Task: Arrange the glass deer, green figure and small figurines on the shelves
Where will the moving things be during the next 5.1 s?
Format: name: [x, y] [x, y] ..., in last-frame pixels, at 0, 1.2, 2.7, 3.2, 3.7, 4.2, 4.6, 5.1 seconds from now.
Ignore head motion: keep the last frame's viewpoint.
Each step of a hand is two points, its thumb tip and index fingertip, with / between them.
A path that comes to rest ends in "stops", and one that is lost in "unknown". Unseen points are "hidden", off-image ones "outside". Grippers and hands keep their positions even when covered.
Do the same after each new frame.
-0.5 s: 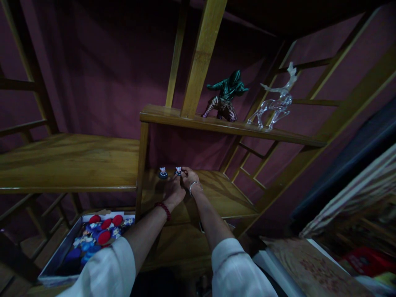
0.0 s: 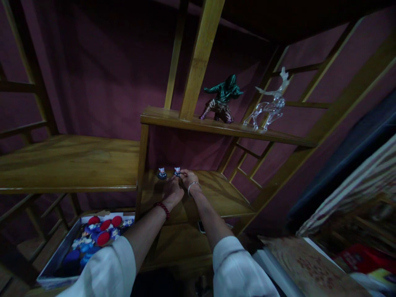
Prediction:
left hand: [178, 186]/[180, 179] [182, 186]/[181, 182] [181, 185]/[182, 181] [179, 186]/[181, 183] [180, 186]/[181, 181] [181, 191]/[184, 183] [169, 188]/[169, 181] [161, 178]/[158, 172]
right hand: [181, 175]/[179, 173] [177, 171]/[174, 167] [178, 174]/[176, 168] [178, 174]/[176, 169] [178, 173]/[178, 166] [179, 170]/[177, 166] [172, 171]/[168, 167] [164, 172]/[161, 165]

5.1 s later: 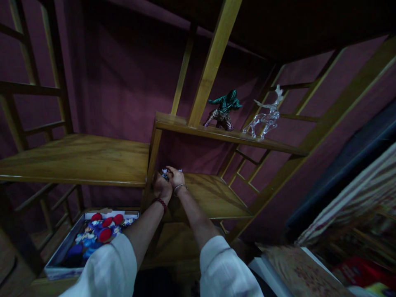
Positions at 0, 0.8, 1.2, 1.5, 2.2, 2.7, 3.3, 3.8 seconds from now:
left hand: [165, 178]/[162, 173] [167, 189]/[169, 180] [167, 189]/[170, 182] [167, 189]/[169, 181] [168, 190]/[168, 180] [168, 189]/[168, 180] [166, 187]/[169, 183] [175, 197]/[177, 194]
right hand: [167, 174]/[165, 167] [164, 172]/[162, 168] [164, 173]/[162, 170] [164, 173]/[163, 170] [165, 175]/[164, 167] [166, 175]/[164, 169] [172, 177]/[168, 169] [175, 190]/[169, 183]

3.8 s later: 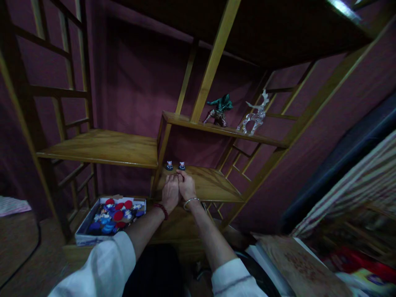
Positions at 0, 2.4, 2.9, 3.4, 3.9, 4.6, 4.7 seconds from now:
left hand: [179, 182]/[181, 179] [113, 216]/[120, 210] [110, 218]/[113, 214] [112, 216]/[113, 211] [119, 216]/[120, 214] [123, 215]/[128, 206] [123, 216]/[129, 206]

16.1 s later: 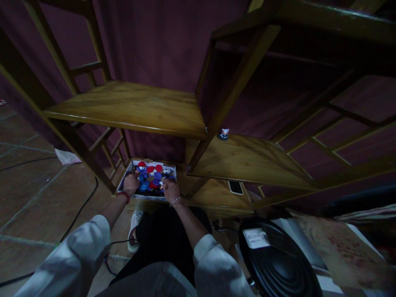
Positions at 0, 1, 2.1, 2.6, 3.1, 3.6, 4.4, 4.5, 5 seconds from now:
left hand: [136, 179]/[139, 176] [146, 185]/[151, 184] [156, 193]/[159, 186] [156, 195]/[161, 195] [158, 193]/[162, 192] [158, 188]/[161, 189] [157, 185]/[161, 187] [156, 185]/[161, 186] [154, 187]/[159, 186]
right hand: [166, 187]/[160, 182] [169, 192]/[161, 190] [169, 190]/[162, 192] [165, 194]/[159, 196] [163, 194]/[161, 191] [164, 190]/[160, 187] [160, 188]/[161, 184] [161, 187]/[161, 185] [164, 186]/[164, 183]

